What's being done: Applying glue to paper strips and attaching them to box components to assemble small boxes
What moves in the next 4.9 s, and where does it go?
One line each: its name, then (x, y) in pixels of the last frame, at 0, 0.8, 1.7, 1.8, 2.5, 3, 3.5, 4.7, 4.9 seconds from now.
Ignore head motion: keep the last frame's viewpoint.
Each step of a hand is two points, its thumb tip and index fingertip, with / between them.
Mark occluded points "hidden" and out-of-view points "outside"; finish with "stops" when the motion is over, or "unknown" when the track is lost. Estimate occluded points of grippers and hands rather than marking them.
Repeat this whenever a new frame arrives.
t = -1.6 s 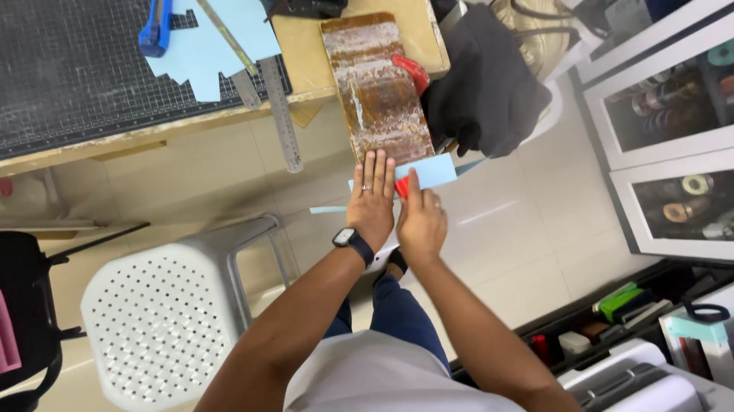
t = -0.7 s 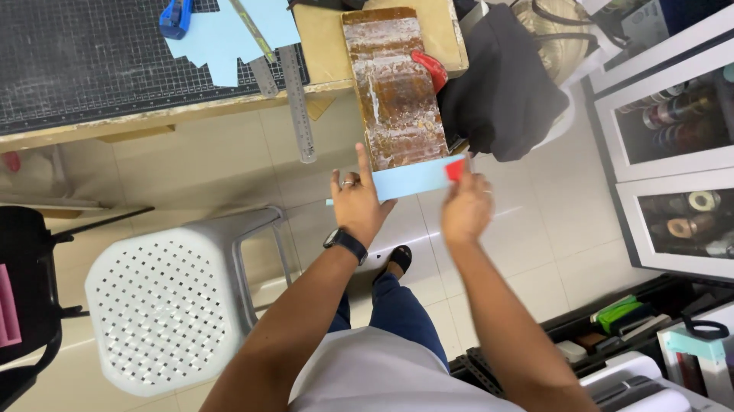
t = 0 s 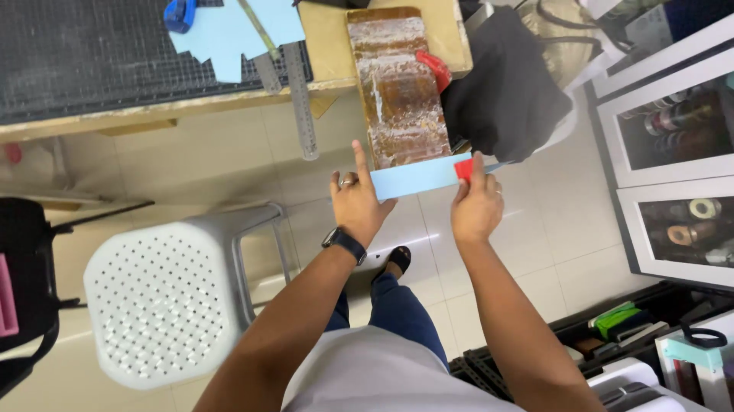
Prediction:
red plastic squeegee: (463, 169) (432, 171) (402, 189) (393, 191) (377, 183) (386, 201) (388, 173) (423, 176) (420, 177)
right hand: (455, 183)/(465, 160) (428, 192)/(433, 168) (410, 193)/(402, 188) (400, 188)/(393, 185) (389, 187)/(382, 184) (395, 197)/(386, 193) (400, 179)/(394, 167) (432, 190)/(432, 170) (424, 192)/(422, 173)

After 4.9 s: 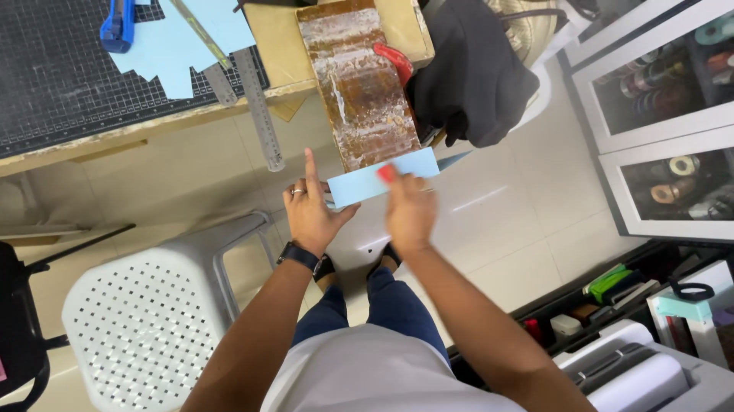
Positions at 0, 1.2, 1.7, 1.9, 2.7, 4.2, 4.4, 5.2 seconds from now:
red plastic squeegee: (388, 174) (414, 153) (420, 175) (419, 160) (429, 162) (457, 148) (428, 175) (411, 163)
left hand: (355, 207)/(303, 153) (356, 208)/(312, 158) (388, 196)/(392, 176) (389, 194)/(391, 174) (383, 194)/(375, 152) (374, 199)/(371, 180) (402, 190)/(398, 175) (380, 195)/(373, 181)
right hand: (394, 189)/(389, 170) (423, 162)/(415, 157) (427, 174)/(420, 170) (427, 171)/(419, 166) (423, 180)/(434, 152) (460, 166)/(461, 135) (442, 176)/(429, 167) (422, 164)/(410, 158)

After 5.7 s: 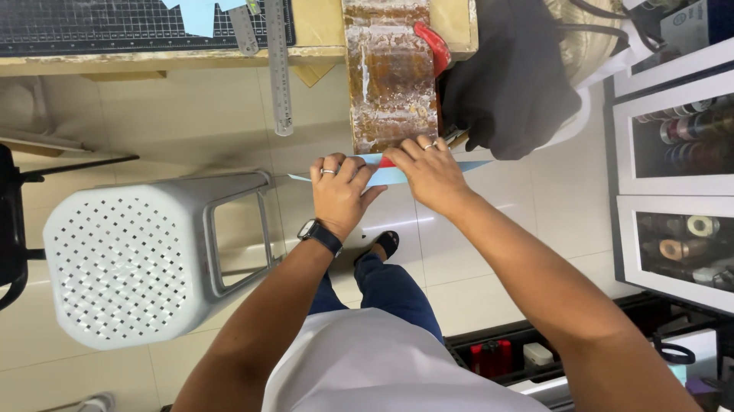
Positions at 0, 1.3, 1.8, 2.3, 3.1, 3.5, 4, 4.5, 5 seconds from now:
red plastic squeegee: (388, 162) (363, 165) (370, 179) (361, 169) (441, 170) (428, 167) (395, 168) (363, 168) (434, 163)
box with light blue paper wrap: (381, 172) (399, 168) (402, 166) (402, 168) (400, 165) (396, 174) (398, 166) (394, 166) (389, 167)
left hand: (386, 185)/(373, 169) (366, 192)/(323, 134) (356, 182)/(326, 132) (353, 178)/(325, 135) (354, 196)/(332, 138) (359, 191)/(327, 120) (361, 189)/(326, 122) (354, 190)/(323, 123) (354, 190)/(323, 123)
right hand: (402, 167)/(389, 157) (374, 167)/(369, 160) (381, 181)/(374, 173) (377, 176)/(368, 170) (437, 184)/(447, 160) (422, 181)/(435, 157) (393, 189)/(400, 161) (384, 190)/(382, 157) (430, 183)/(434, 154)

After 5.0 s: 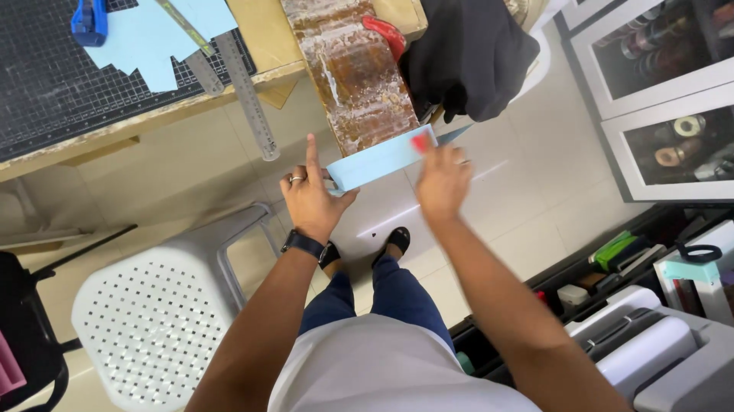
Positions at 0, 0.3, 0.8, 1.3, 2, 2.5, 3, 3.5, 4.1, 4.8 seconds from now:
red plastic squeegee: (422, 143) (372, 166) (419, 144) (372, 162) (446, 129) (426, 145) (426, 157) (398, 90) (391, 78) (391, 78)
left hand: (355, 191)/(308, 137) (355, 189)/(309, 137) (357, 189)/(312, 136) (356, 190)/(311, 137) (357, 192)/(314, 137) (410, 166)/(409, 151) (411, 165)/(408, 152) (396, 170)/(389, 153) (392, 173)/(385, 158) (405, 191)/(384, 183)
right hand: (425, 163)/(420, 134) (388, 174)/(381, 152) (415, 165)/(416, 136) (389, 173)/(386, 149) (449, 142)/(451, 125) (438, 147)/(434, 140) (442, 151)/(435, 146) (424, 82)/(421, 48) (371, 190)/(379, 176) (416, 171)/(408, 154)

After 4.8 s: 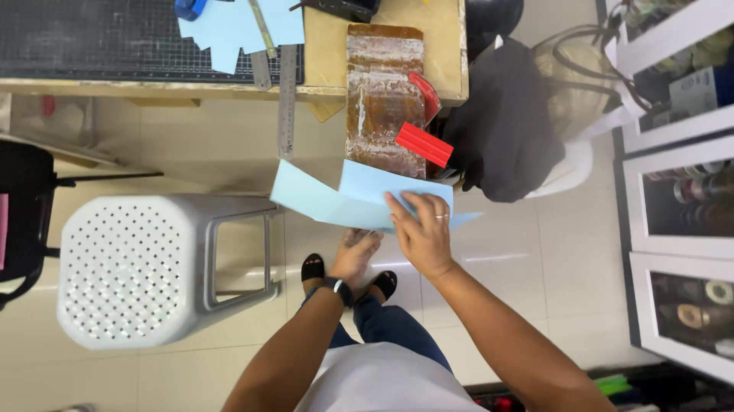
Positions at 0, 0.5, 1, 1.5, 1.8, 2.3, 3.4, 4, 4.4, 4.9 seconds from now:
box with light blue paper wrap: (376, 200) (370, 199) (384, 191) (376, 185) (381, 190) (387, 190) (387, 186) (391, 189) (394, 201) (396, 215)
yellow-handled glue roller: hidden outside outside outside outside outside outside outside outside (433, 179)
left hand: (383, 235)/(370, 220) (406, 207)/(393, 206) (396, 173)/(399, 183) (394, 169)/(386, 184) (401, 180)/(383, 187) (407, 179)/(380, 186) (408, 177)/(376, 177) (414, 184)/(386, 179) (399, 199)/(378, 207) (385, 215)/(381, 212)
right hand: (391, 218)/(387, 199) (414, 183)/(408, 160) (403, 26)/outside outside outside outside outside outside outside (469, 176)/(450, 168)

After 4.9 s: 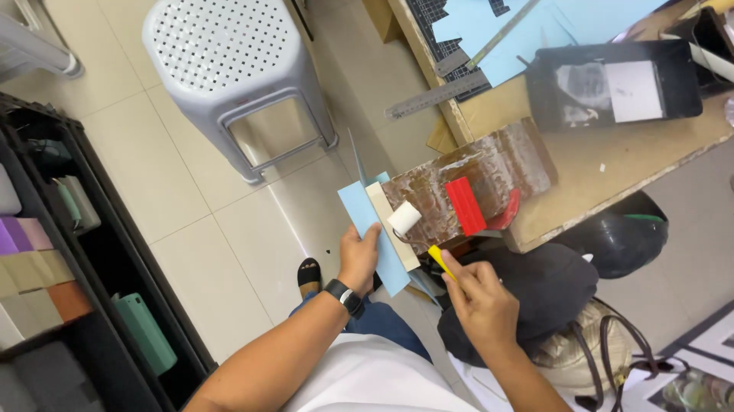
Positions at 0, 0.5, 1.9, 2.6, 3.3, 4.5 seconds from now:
yellow-handled glue roller: (430, 248) (401, 242) (419, 289) (430, 294) (404, 272) (374, 212)
right hand: (451, 274)/(449, 250) (418, 276)/(423, 251) (434, 315)/(436, 297) (447, 324)/(449, 305) (418, 298)/(421, 280) (392, 235)/(394, 218)

